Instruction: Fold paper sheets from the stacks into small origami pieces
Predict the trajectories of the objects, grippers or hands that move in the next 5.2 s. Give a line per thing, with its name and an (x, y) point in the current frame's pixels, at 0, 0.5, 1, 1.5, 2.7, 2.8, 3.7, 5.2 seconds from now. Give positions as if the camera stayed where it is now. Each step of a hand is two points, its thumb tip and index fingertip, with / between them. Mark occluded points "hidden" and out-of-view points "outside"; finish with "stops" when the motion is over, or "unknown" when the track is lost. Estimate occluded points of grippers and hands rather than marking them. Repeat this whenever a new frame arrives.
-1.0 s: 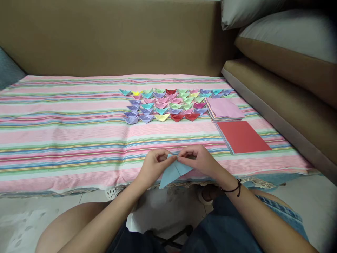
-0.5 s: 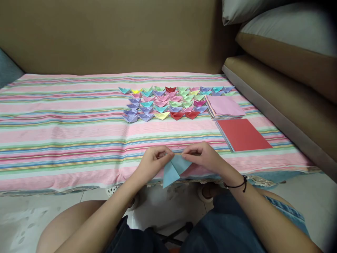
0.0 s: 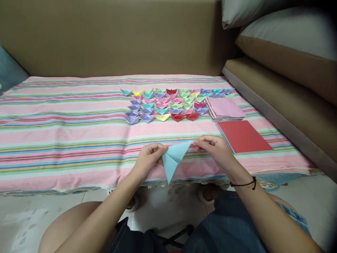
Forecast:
light blue folded origami paper: (174, 157) (178, 151) (176, 150) (181, 154) (188, 153) (187, 151) (176, 147) (176, 151)
left hand: (170, 147)/(167, 154) (171, 149)/(167, 149) (181, 158)/(174, 147) (185, 161)/(180, 145) (179, 159)/(177, 154) (177, 156)/(175, 153) (181, 160)/(176, 154) (175, 155)/(169, 153)
right hand: (193, 141)/(193, 148) (179, 151)/(175, 148) (179, 149)/(174, 145) (180, 152)/(180, 150) unknown

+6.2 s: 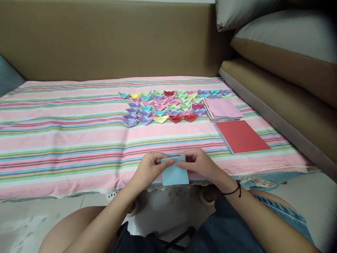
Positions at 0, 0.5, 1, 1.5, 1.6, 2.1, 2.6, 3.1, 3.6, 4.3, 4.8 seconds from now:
light blue folded origami paper: (175, 171) (182, 172) (173, 163) stops
left hand: (178, 161)/(170, 171) (180, 164)/(177, 172) (169, 159)/(167, 155) (168, 171)/(169, 167) (168, 172)/(169, 168) (166, 167)/(168, 168) (164, 164)/(166, 167) (165, 161)/(163, 165) (166, 159)/(162, 165) stops
right hand: (176, 164)/(183, 168) (179, 154)/(183, 162) (177, 157)/(180, 157) (182, 166)/(178, 162) (183, 168)/(178, 162) (184, 164)/(180, 164) (182, 160)/(182, 163) (180, 157)/(183, 161) stops

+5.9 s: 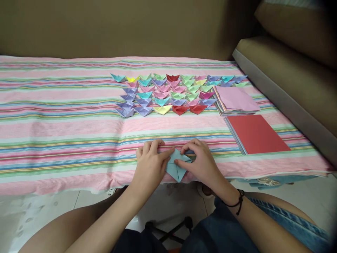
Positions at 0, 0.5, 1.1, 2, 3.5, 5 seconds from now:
left hand: (168, 156)/(176, 150) (168, 156)/(175, 149) (168, 156)/(175, 151) (170, 159)/(169, 146) (168, 172)/(175, 165) (169, 164)/(168, 147)
right hand: (178, 160)/(182, 155) (188, 157)/(189, 154) (182, 156)/(175, 153) (181, 156)/(171, 150) (178, 159)/(172, 151) (182, 162)/(176, 150)

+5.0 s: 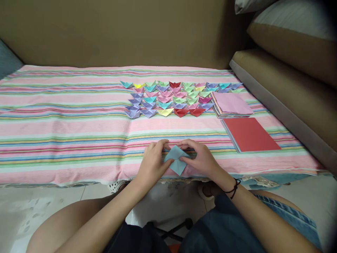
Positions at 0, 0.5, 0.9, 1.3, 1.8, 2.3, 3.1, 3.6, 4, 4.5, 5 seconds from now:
light blue folded origami paper: (176, 159) (178, 157) (178, 156) (176, 154) (179, 150) (179, 148) (176, 151) stops
left hand: (171, 159)/(170, 143) (174, 159)/(171, 140) (177, 159)/(167, 143) (176, 153)/(161, 141) (170, 150)/(163, 140) (168, 149)/(167, 148) (167, 154)/(169, 150) (171, 158)/(177, 156) (172, 160)/(176, 158) (171, 162)/(175, 159) (168, 170)/(178, 163)
right hand: (182, 157)/(177, 146) (181, 157)/(181, 135) (180, 157)/(183, 137) (186, 150)/(191, 136) (191, 147)/(191, 136) (190, 149)/(190, 149) (186, 150)/(183, 148) (185, 155)/(177, 157) (183, 160)/(178, 160) (184, 161)/(177, 162) (187, 166)/(177, 160)

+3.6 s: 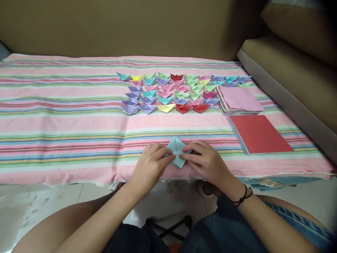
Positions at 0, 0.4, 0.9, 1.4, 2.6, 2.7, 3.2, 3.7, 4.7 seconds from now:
left hand: (172, 160)/(179, 158) (172, 162)/(177, 159) (171, 164)/(177, 161) (168, 172)/(179, 164) (170, 173)/(177, 163) (170, 174)/(177, 163) (166, 179)/(176, 162) (164, 177)/(177, 161) (170, 175)/(178, 163)
right hand: (187, 157)/(179, 158) (185, 162)/(180, 162) (186, 163)/(178, 164) (189, 168)/(178, 162) (187, 165)/(178, 162) (187, 165)/(178, 162) (189, 167)/(180, 160) stops

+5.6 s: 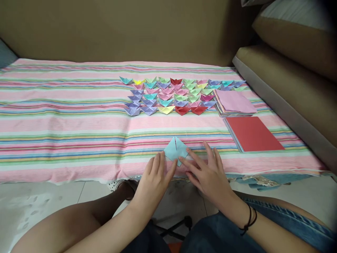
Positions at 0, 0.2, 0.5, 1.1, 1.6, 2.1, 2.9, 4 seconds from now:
left hand: (166, 174)/(176, 159) (166, 176)/(179, 161) (166, 181)/(182, 164) (179, 184)/(177, 158) (170, 154)/(170, 146) (171, 154)/(174, 150) (173, 166)/(176, 156) (173, 184)/(180, 163)
right hand: (188, 170)/(180, 158) (189, 171)/(180, 158) (190, 174)/(179, 160) (190, 177)/(180, 163) (182, 154)/(182, 139) (182, 149)/(180, 139) (182, 153)/(177, 155) (181, 157)/(175, 157)

